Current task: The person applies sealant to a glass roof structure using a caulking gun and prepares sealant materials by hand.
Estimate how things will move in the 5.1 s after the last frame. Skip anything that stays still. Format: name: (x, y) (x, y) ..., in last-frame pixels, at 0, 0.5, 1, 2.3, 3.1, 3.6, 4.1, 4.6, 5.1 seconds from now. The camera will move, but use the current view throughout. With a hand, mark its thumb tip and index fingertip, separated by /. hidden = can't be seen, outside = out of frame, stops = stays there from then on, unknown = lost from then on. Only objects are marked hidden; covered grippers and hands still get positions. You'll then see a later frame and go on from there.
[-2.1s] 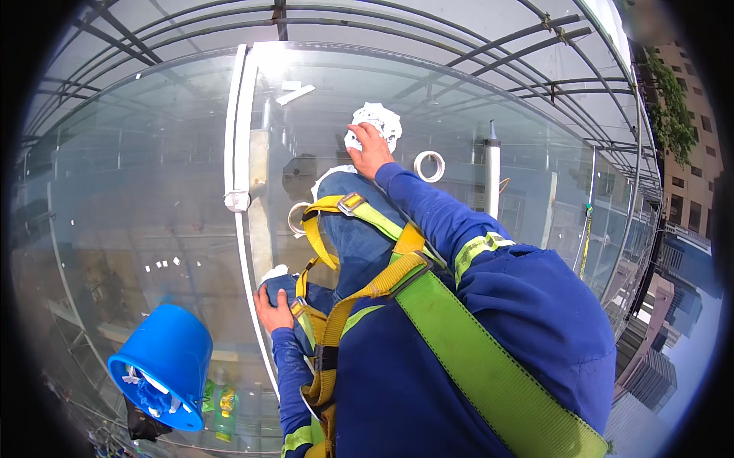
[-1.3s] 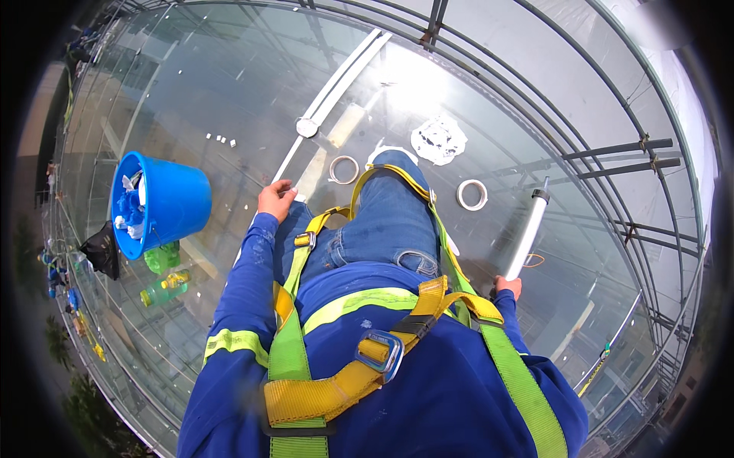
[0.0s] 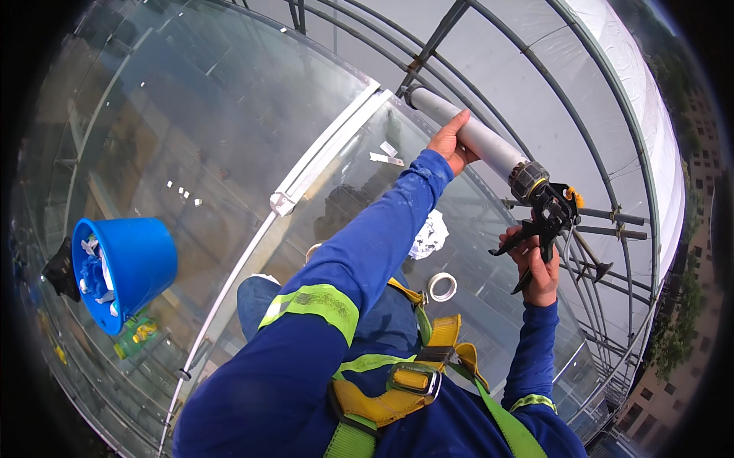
silver caulking gun: (491, 149) (464, 105) (448, 98) (450, 105) (432, 124) (421, 144) (411, 167) (397, 189) (386, 206)
left hand: (464, 110)/(468, 116) (438, 89)/(446, 95) (426, 85)/(435, 92) (431, 90)/(439, 96) (418, 105)/(427, 110) (408, 120)/(418, 123) (399, 134)/(409, 136) (390, 148)/(401, 147) (381, 160)/(392, 157)
right hand: (540, 250)/(528, 218) (538, 174)/(521, 169) (529, 155)/(515, 174) (533, 165)/(520, 190) (521, 191)/(504, 202) (505, 212)/(494, 224) (492, 236)/(485, 239) (486, 253)/(476, 247) (474, 266)/(468, 256)

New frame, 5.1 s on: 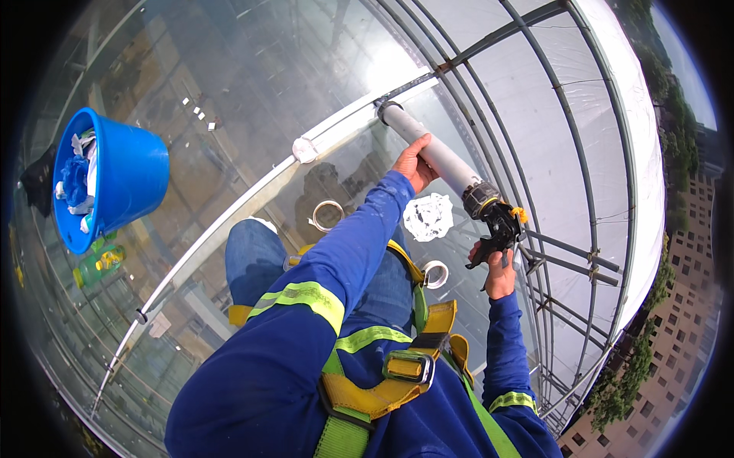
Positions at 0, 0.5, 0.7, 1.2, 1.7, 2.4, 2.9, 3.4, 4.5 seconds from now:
silver caulking gun: (453, 169) (440, 177) (437, 180) (424, 190) (414, 195) (404, 205) (396, 211) (399, 184) (410, 194)
left hand: (426, 135)/(432, 138) (413, 143)/(421, 143) (409, 148)/(418, 147) (396, 156)/(408, 158) (386, 164)/(401, 165) (374, 175)/(390, 176) (365, 178)/(380, 178) (360, 156)/(373, 156) (376, 163)/(391, 165)
right hand: (497, 251)/(485, 244) (485, 259)/(475, 256) (481, 265)/(472, 259) (470, 272)/(461, 266) (462, 281)/(454, 271) (454, 288)/(449, 283) (448, 293)/(446, 274) (472, 254)/(466, 239) (472, 271)/(469, 268)

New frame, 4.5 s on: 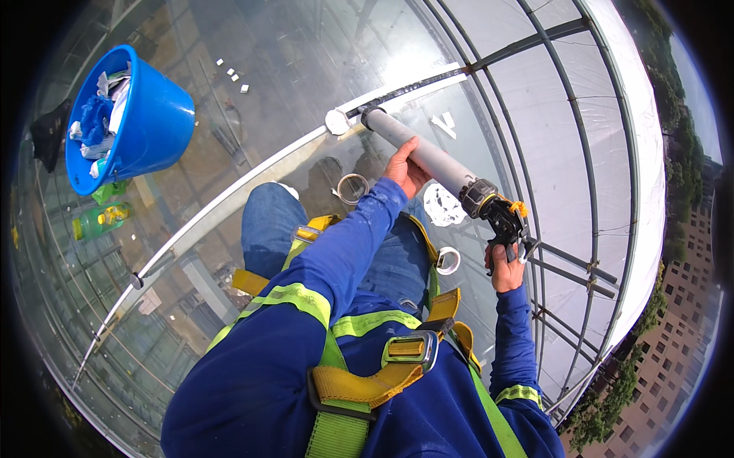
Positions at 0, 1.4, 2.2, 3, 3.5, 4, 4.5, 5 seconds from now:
silver caulking gun: (443, 168) (459, 169) (477, 158) (502, 145) (509, 140) (513, 140) (520, 136) (522, 134)
left hand: (412, 137)/(424, 142) (430, 136)/(436, 139) (453, 125)/(457, 129) (483, 112)/(482, 117) (491, 109)/(489, 114) (497, 109)/(495, 113) (502, 104)/(502, 110) (505, 103)/(504, 109)
right hand: (498, 244)/(491, 245) (510, 246)/(496, 239) (516, 233)/(502, 236) (536, 210)/(520, 214) (540, 206)/(527, 215) (546, 204)/(531, 211) (549, 198)/(535, 209) (553, 195)/(539, 205)

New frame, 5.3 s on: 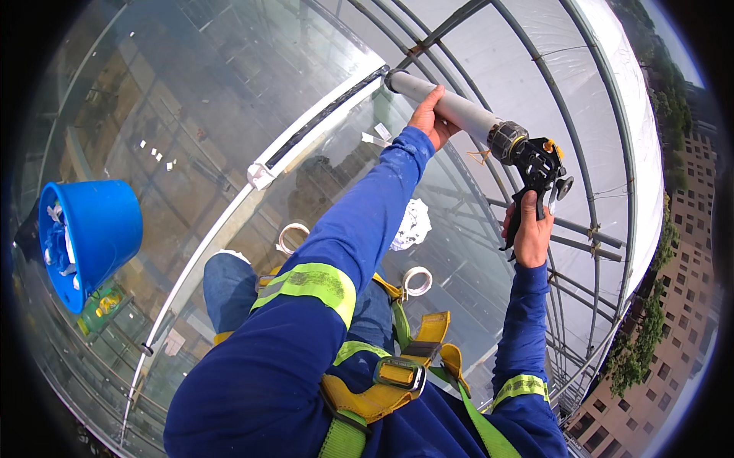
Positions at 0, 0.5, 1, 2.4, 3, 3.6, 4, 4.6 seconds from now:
silver caulking gun: (471, 118) (415, 187) (125, 420) outside (402, 369) (430, 334) (438, 325) hidden
left hand: (439, 86)/(445, 92) (369, 176)/(373, 159) (104, 412)/(86, 392) outside outside (108, 262)/(100, 257) (68, 255)/(63, 255) (75, 247)/(74, 243)
right hand: (531, 189)/(518, 204) (524, 252)/(547, 235) (224, 336)/(238, 318) outside (426, 362)/(442, 353) (409, 331)/(425, 326) (389, 292)/(397, 286) (402, 296)/(409, 290)

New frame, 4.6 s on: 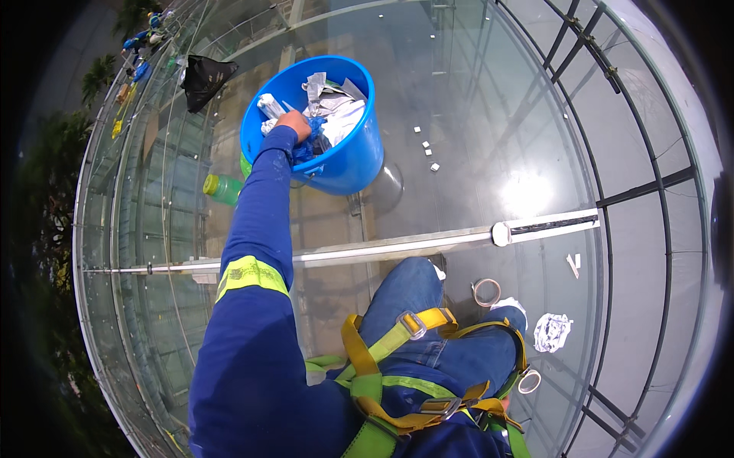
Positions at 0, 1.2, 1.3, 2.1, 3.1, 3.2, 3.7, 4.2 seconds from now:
flat metal spatula: hidden (576, 312) (572, 303) (532, 341) (495, 343) (498, 342) (495, 336) (479, 316)
scrap of printed paper: (335, 120) (351, 147) (359, 161) (493, 331) (511, 352) (500, 353) (500, 346) (487, 310)
left hand: (305, 130)/(304, 126) (352, 139)/(359, 134) (361, 161)/(370, 157) (466, 364)/(471, 347) (481, 396)/(476, 398) (482, 400)/(476, 402) (486, 386)/(479, 379) (471, 329)/(463, 317)
right hand: (493, 393)/(500, 391) (554, 316)/(556, 311) (545, 308)/(547, 299) (500, 361)/(501, 357) (526, 362)/(468, 401) (530, 358)/(480, 405) (525, 353)/(483, 404) (492, 352)/(466, 349)

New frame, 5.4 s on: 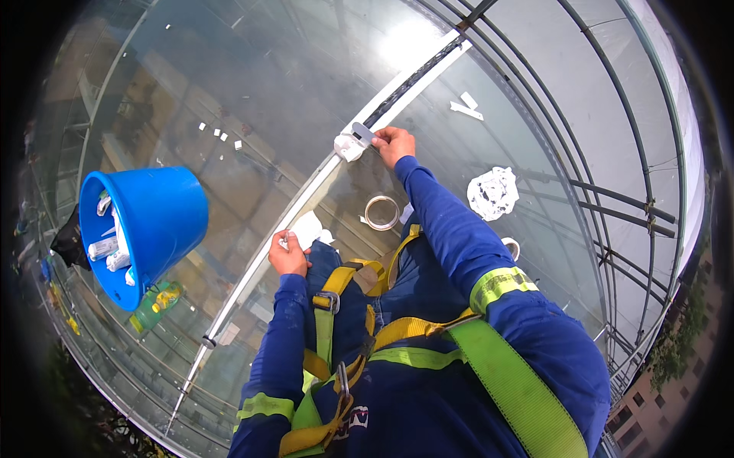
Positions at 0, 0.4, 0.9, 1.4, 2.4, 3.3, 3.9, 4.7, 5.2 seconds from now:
flat metal spatula: (367, 135) (364, 138) (393, 108) (424, 74) (465, 43) (464, 44) (463, 47) (447, 58) (442, 57)
right hand: (375, 139)/(378, 135) (371, 143)/(374, 140) (401, 112)/(406, 111) (433, 80)/(437, 79) (470, 48)/(472, 43) (468, 45)/(469, 44) (470, 53)/(466, 47) (456, 68)/(449, 62) (448, 63)/(447, 57)

